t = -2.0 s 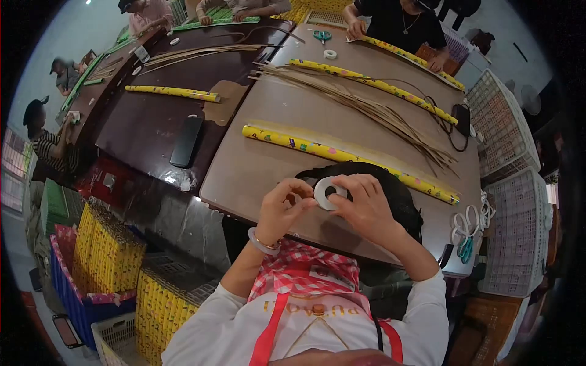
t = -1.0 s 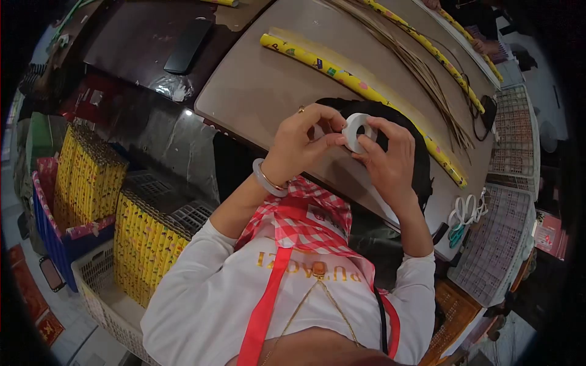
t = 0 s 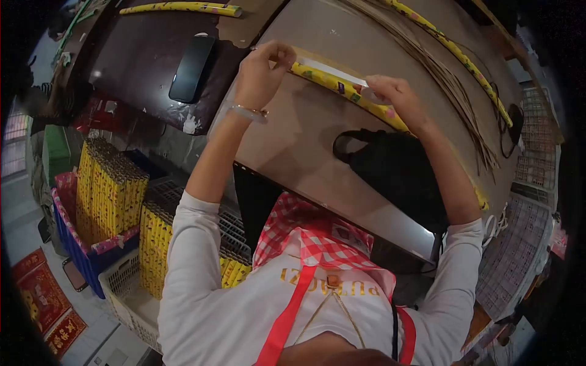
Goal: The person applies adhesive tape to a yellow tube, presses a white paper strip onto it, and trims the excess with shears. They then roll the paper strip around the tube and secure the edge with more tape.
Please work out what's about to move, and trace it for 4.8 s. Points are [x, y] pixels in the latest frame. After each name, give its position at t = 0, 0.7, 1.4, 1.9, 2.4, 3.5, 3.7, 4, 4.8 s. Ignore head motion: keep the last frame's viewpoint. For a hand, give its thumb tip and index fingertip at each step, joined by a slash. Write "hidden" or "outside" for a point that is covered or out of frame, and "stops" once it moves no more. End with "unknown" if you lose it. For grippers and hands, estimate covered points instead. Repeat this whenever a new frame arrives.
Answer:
white tape roll: [374, 93] [360, 76] [363, 71] [362, 69] [389, 88] [423, 118] [420, 117] [419, 116] [416, 111]
yellow patterned paper tube with white flap: [396, 120] [357, 116] [358, 114] [357, 113] [356, 112] [354, 115] [353, 115] [354, 114] [356, 108]
left hand: [293, 60]/[289, 54] [288, 48]/[280, 40] [288, 45]/[273, 37] [287, 47]/[274, 38] [288, 46]/[276, 39] stops
right hand: [369, 82]/[374, 98] [347, 70]/[357, 77] [347, 59]/[358, 79] [346, 58]/[359, 80] [388, 74]/[388, 91] [416, 111]/[424, 118] stops

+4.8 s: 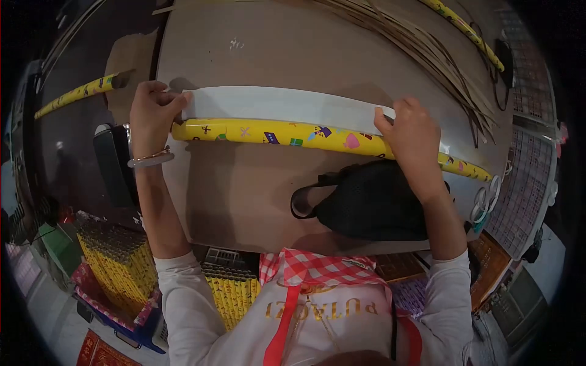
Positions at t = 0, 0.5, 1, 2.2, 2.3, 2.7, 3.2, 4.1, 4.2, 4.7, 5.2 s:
white tape roll: [387, 113] [386, 109] [389, 112] [391, 110] [391, 110] [391, 113] [399, 124] [390, 130] stops
yellow patterned paper tube with white flap: [305, 135] [305, 124] [306, 117] [313, 123] [314, 113] [311, 121] [311, 125] [313, 135] [312, 134] [310, 135] [308, 138]
left hand: [187, 94]/[165, 89] [187, 90]/[166, 84] outside [246, 133]/[243, 124] [248, 112]/[238, 114] [246, 124]/[240, 115] stops
right hand: [383, 112]/[397, 117] [379, 108]/[393, 107] [377, 112]/[391, 109] [376, 107]/[397, 101] [376, 108]/[397, 103] [376, 110]/[396, 109] [395, 133]/[417, 122] [254, 101]/[255, 96] [253, 99]/[253, 96] [253, 94]/[253, 92] [253, 94]/[249, 91]

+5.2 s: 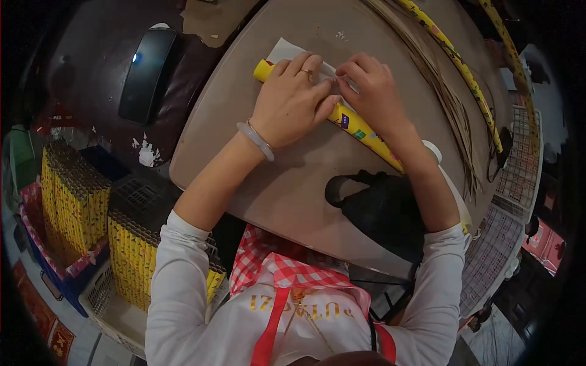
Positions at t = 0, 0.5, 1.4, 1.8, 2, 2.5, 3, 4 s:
right hand: [343, 80]/[343, 75] [343, 80]/[343, 77] [344, 80]/[345, 77] [353, 86]/[352, 82] [359, 95]/[355, 84] [379, 111]/[372, 99] [400, 133]/[396, 124] [405, 133]/[389, 112]

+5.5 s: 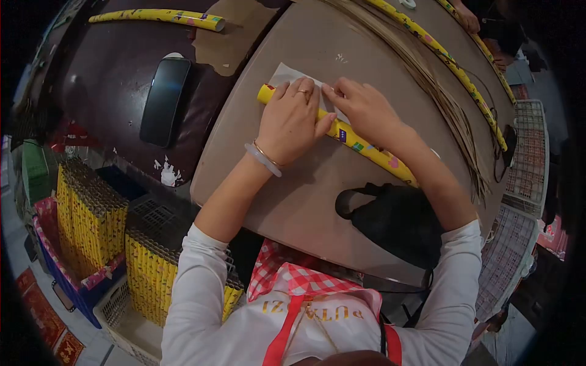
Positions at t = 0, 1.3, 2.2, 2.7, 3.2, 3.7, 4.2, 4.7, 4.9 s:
white tape roll: [434, 160] [434, 160] [434, 160] [434, 158] [432, 166] [441, 172] [453, 178] [473, 197] [476, 203]
left hand: [332, 114]/[319, 89] [289, 66]/[275, 64] [353, 82]/[354, 79] [406, 135]/[402, 129] [404, 139]/[413, 129] [402, 147]/[434, 143] [386, 135]/[435, 160] [383, 132]/[443, 160] [384, 132]/[438, 163]
right hand: [347, 107]/[327, 88] [345, 104]/[325, 86] [451, 163]/[453, 150] [430, 169]/[433, 159] [430, 179]/[433, 173] [432, 179]/[436, 175] [443, 178]/[445, 178] [465, 194]/[463, 202] [470, 198]/[468, 205]

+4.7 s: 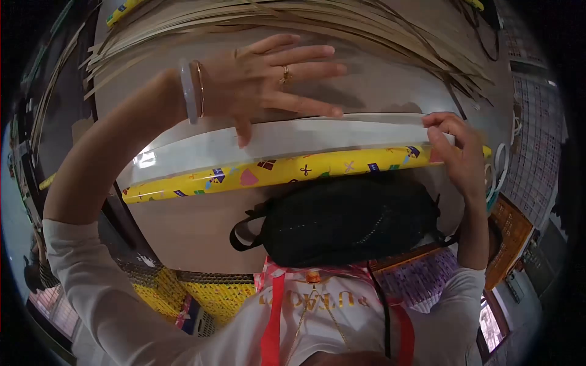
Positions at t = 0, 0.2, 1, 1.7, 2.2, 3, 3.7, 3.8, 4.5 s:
white tape roll: [445, 135] [458, 135] [444, 129] [439, 125] [423, 120] [450, 130] [476, 131] [475, 131] [470, 126]
yellow patterned paper tube with white flap: [233, 178] [233, 178] [233, 178] [233, 178] [233, 178] [299, 163] [343, 152] stops
left hand: [231, 143]/[340, 117] [231, 143]/[338, 122] [230, 145]/[329, 127] [236, 144]/[323, 124] [235, 150]/[318, 126] [383, 135]/[404, 131] stops
right hand: [429, 131]/[433, 140] [445, 128]/[449, 135] [431, 122]/[448, 127] [428, 121]/[445, 125] [415, 118]/[433, 122] [443, 130]/[450, 126] [470, 126]/[477, 130] [470, 127]/[477, 131] [466, 123]/[473, 127]

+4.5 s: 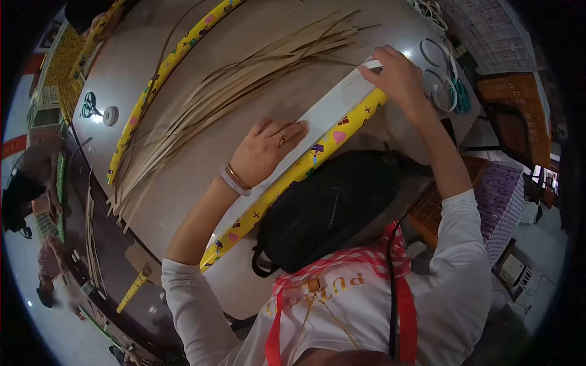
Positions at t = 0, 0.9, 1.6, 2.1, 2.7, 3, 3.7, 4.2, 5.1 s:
white tape roll: [372, 65] [371, 66] [373, 67] [397, 55] [394, 51] [393, 54] [391, 52] [394, 52] [393, 44]
yellow patterned paper tube with white flap: [292, 176] [292, 176] [292, 176] [299, 170] [301, 168] stops
left hand: [287, 147]/[305, 131] [287, 149]/[306, 129] [345, 94]/[353, 83] [345, 94]/[352, 79] [343, 92]/[353, 80] [343, 92]/[356, 76] [334, 97]/[368, 68] [336, 96]/[367, 68] [331, 96]/[361, 66]
right hand: [364, 68]/[377, 62] [364, 68]/[377, 59] [365, 70]/[380, 61] [388, 60]/[399, 55] [384, 55]/[398, 45] [384, 55]/[398, 47] [385, 54]/[397, 46] [388, 56]/[401, 43] [462, 114]/[464, 110]

